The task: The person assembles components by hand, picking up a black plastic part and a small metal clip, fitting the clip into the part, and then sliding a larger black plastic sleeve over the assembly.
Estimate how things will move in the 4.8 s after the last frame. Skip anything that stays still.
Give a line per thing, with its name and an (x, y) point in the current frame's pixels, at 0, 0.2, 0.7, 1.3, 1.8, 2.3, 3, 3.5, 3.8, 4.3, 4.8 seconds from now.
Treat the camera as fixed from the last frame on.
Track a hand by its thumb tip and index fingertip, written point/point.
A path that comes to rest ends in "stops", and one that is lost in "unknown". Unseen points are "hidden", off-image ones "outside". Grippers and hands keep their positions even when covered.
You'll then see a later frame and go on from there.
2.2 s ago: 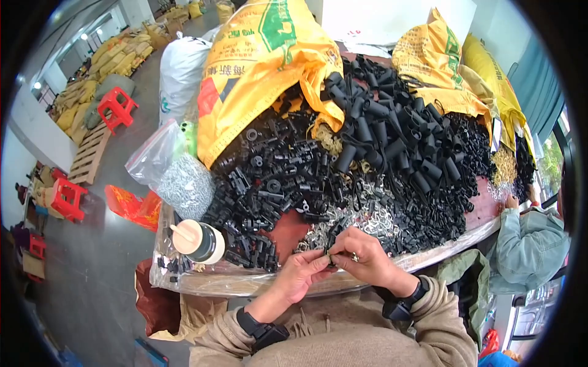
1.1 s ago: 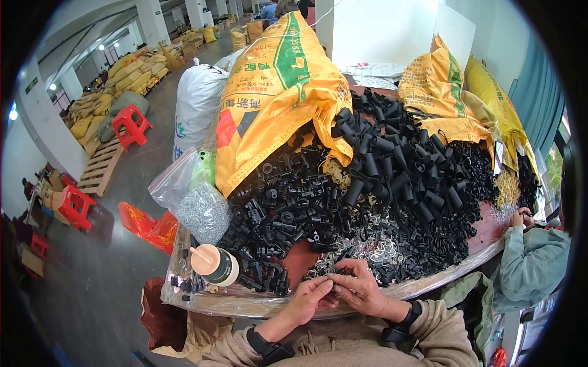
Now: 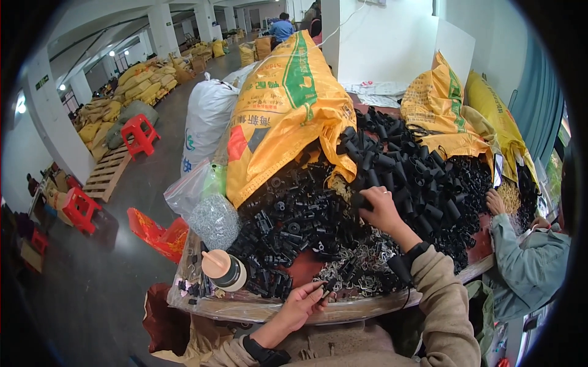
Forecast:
black plastic sleeve with strap: (361, 201) (376, 214) (349, 282) (343, 294) (344, 296) (354, 310) hidden hidden hidden hidden hidden
black plastic lock part: hidden hidden hidden hidden hidden (286, 288) (286, 288) (297, 288) (301, 290) (292, 288) (320, 287)
left hand: (320, 290)/(328, 281) (320, 285)/(327, 275) (325, 288)/(329, 279) (327, 293)/(330, 288) (327, 293)/(329, 284) (340, 299)/(337, 284) (292, 293)/(281, 274) (293, 296)/(291, 281) (295, 294)/(294, 285) (302, 289)/(299, 284) (330, 289)/(329, 285)
right hand: (365, 209)/(359, 196) (375, 217)/(373, 209) (364, 287)/(359, 278) (346, 304)/(339, 292) (341, 308)/(336, 284) (350, 329)/(328, 299) (469, 298)/(475, 294) (361, 293)/(356, 288) (352, 291)/(351, 288) (341, 288)/(342, 281) (335, 284)/(340, 277)

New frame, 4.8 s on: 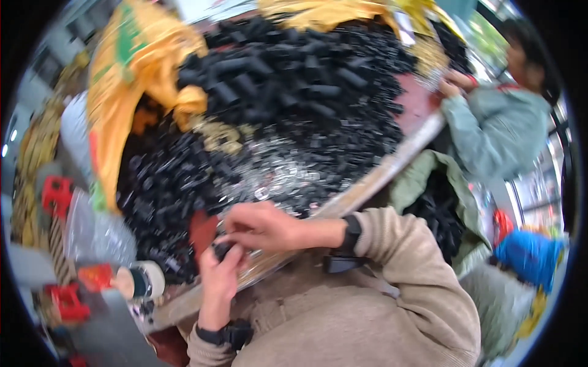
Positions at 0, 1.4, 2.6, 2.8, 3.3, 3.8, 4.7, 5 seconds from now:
black plastic lock part: (222, 250) (239, 244) (237, 241) (236, 240) (234, 240) (234, 240) (233, 241) (229, 242)
small silver metal clip: hidden hidden hidden hidden (288, 182) (290, 188) (259, 227) (245, 233)
left hand: (238, 244)/(237, 239) (234, 246)/(246, 231) (235, 248)/(239, 241) (232, 248)/(236, 241) (230, 247)/(235, 240) (230, 247)/(236, 239) (231, 247)/(240, 235) (228, 247)/(234, 235)
right hand: (233, 240)/(235, 230) (256, 247)/(254, 242) (291, 189)/(292, 181) (289, 186)/(292, 181) (290, 178)/(287, 175) (289, 179)/(287, 180) (259, 219)/(252, 216) (249, 239)/(240, 227)

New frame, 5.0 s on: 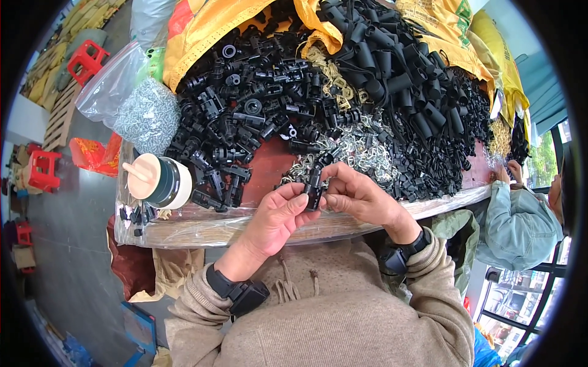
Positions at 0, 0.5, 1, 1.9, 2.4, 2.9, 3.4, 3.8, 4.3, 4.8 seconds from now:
brass metal clip: hidden hidden hidden hidden hidden (347, 101) (328, 186) (323, 192) (332, 197) (323, 200)
right hand: (328, 199)/(321, 182) (323, 191)/(324, 191) (327, 190)/(330, 189) (324, 203)/(331, 197) (347, 105)/(346, 97) (353, 106)/(357, 104) (336, 174)/(322, 175) (326, 198)/(329, 187) (336, 194)/(340, 190) (325, 194)/(333, 190)

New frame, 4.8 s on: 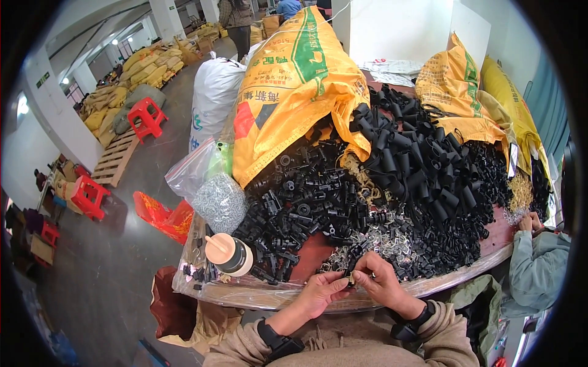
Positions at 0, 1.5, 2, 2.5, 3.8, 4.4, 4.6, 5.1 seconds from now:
small black plastic insert: hidden hidden hidden hidden hidden (369, 266) (361, 280) (357, 282)
right hand: (353, 274)/(359, 272) (353, 278)/(357, 275) (353, 279)/(357, 278) (353, 270)/(356, 270) (367, 265)/(373, 261) (373, 267)/(368, 264) (363, 281)/(359, 275) (353, 288)/(358, 274)

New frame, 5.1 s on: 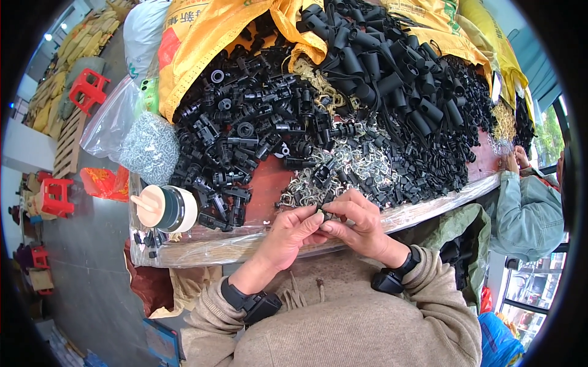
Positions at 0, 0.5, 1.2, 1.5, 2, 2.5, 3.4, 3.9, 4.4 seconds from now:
black plastic lock part: (323, 213) (319, 210) (265, 227) (141, 243) (187, 253) (288, 214) (318, 208) stops
brass metal clip: (322, 214) (318, 213) (186, 243) (147, 249) (194, 258) (289, 224) (306, 218) (316, 214) (315, 215)
left hand: (316, 215)/(327, 215) (310, 211)/(321, 209) (262, 245)/(264, 222) (143, 255)/(142, 241) (192, 262)/(185, 241) (287, 229)/(286, 208) (315, 211)/(324, 203) (314, 216)/(326, 213) (313, 216)/(318, 206)
right hand: (324, 225)/(328, 207) (325, 224)/(326, 209) (310, 229)/(314, 224) (323, 221)/(323, 214) (352, 183)/(353, 177) (344, 180)/(348, 172) (325, 216)/(321, 198) (380, 165)/(381, 154) (426, 130)/(433, 115)

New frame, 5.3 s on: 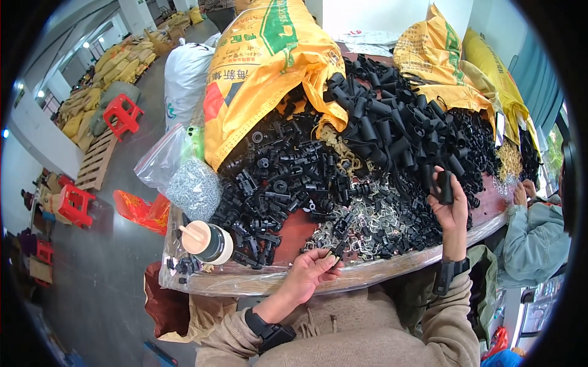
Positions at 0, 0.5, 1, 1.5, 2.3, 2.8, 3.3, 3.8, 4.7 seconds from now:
black plastic lock part: (335, 253) (340, 253) (341, 265) (340, 274) hidden hidden hidden hidden hidden
brass metal clip: (332, 258) (335, 259) (335, 265) (337, 273) hidden hidden hidden hidden hidden
black plastic sleeve with strap: (444, 187) (402, 225) (360, 265) (354, 274) (354, 282) (355, 280) (450, 272) hidden hidden
left hand: (330, 257)/(335, 254) (331, 258)/(337, 254) (336, 265)/(340, 260) (343, 275)/(347, 268) (344, 283)/(341, 254) (346, 283)/(338, 254) (288, 256)/(274, 227) (271, 252)/(270, 232) (271, 247)/(270, 235)
right hand: (456, 172)/(441, 170) (395, 233)/(395, 214) (359, 277)/(350, 254) (350, 286)/(344, 264) (356, 311)/(327, 270) (355, 281)/(343, 270) (443, 279)/(442, 270) (417, 263)/(415, 251) (302, 240)/(298, 229)

